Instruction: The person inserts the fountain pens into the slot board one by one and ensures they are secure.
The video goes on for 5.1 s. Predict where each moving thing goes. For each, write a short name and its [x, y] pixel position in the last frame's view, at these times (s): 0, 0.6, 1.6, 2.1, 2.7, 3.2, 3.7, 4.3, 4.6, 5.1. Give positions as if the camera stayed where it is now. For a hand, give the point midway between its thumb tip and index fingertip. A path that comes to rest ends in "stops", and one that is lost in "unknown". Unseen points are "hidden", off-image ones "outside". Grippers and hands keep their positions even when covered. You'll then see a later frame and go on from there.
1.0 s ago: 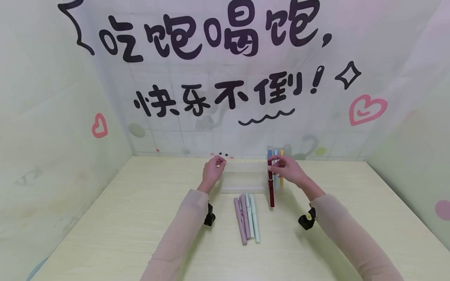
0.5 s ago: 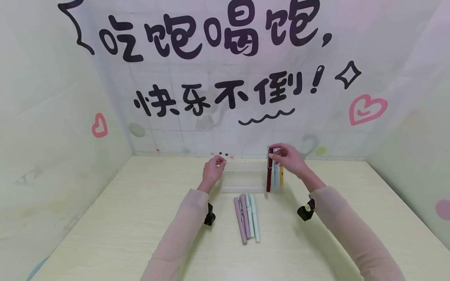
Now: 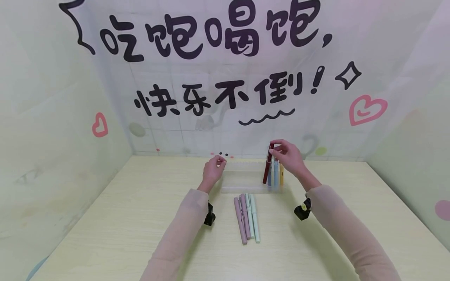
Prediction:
right hand: [264, 147] [261, 152] [258, 154] [258, 152] [257, 152] [257, 152] [258, 150] [259, 158] [256, 171] [247, 191]

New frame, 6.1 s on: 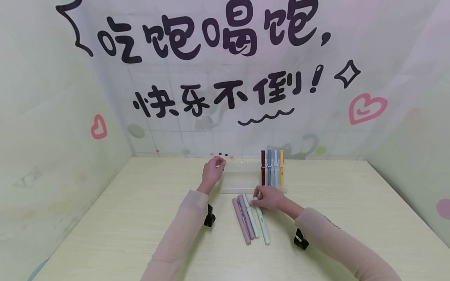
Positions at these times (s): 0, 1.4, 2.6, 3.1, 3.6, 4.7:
pale green fountain pen: [262, 221] [272, 211] [271, 211] [268, 216] [265, 209] [262, 167]
right hand: [246, 201] [250, 192] [249, 193] [251, 193] [251, 186] [256, 147]

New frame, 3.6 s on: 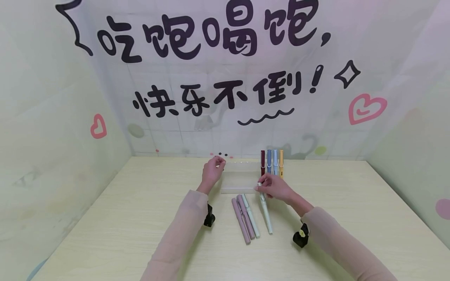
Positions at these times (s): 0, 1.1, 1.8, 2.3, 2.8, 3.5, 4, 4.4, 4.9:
pale green fountain pen: [265, 209] [262, 167] [259, 166] stops
right hand: [251, 186] [256, 147] [253, 147] [252, 148] stops

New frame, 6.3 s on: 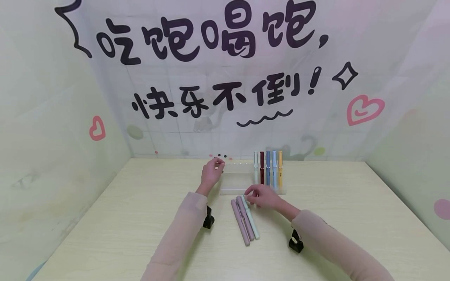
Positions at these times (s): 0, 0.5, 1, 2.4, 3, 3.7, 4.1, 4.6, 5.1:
pale mint-blue fountain pen: [250, 217] [254, 219] [262, 219] [259, 205] [258, 193] [257, 177] [255, 168] [251, 167] [252, 169]
right hand: [240, 197] [238, 200] [241, 203] [243, 183] [249, 170] [251, 153] [252, 145] [247, 148] [245, 153]

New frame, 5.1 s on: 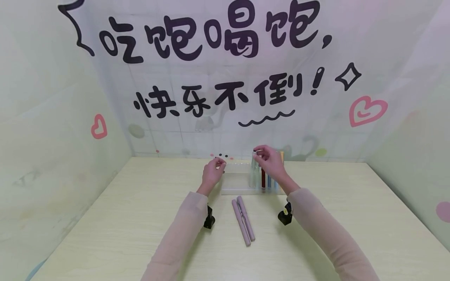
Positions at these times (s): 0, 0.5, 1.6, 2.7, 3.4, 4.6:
right hand: [247, 153] [246, 155] [245, 152] [244, 152] [245, 153] [242, 181]

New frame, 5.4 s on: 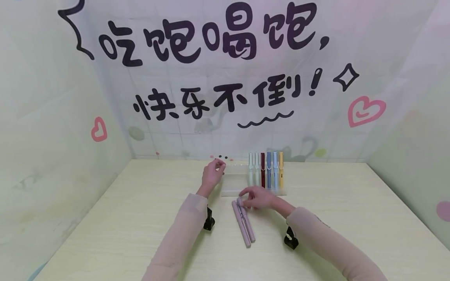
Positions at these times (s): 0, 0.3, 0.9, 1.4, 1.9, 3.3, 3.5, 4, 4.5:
lilac fountain pen: [246, 219] [247, 220] [249, 222] [248, 223] [254, 223] [252, 190] [252, 184] [250, 172] [249, 167]
right hand: [234, 199] [234, 202] [236, 204] [237, 205] [238, 203] [243, 167] [243, 162] [243, 152] [243, 148]

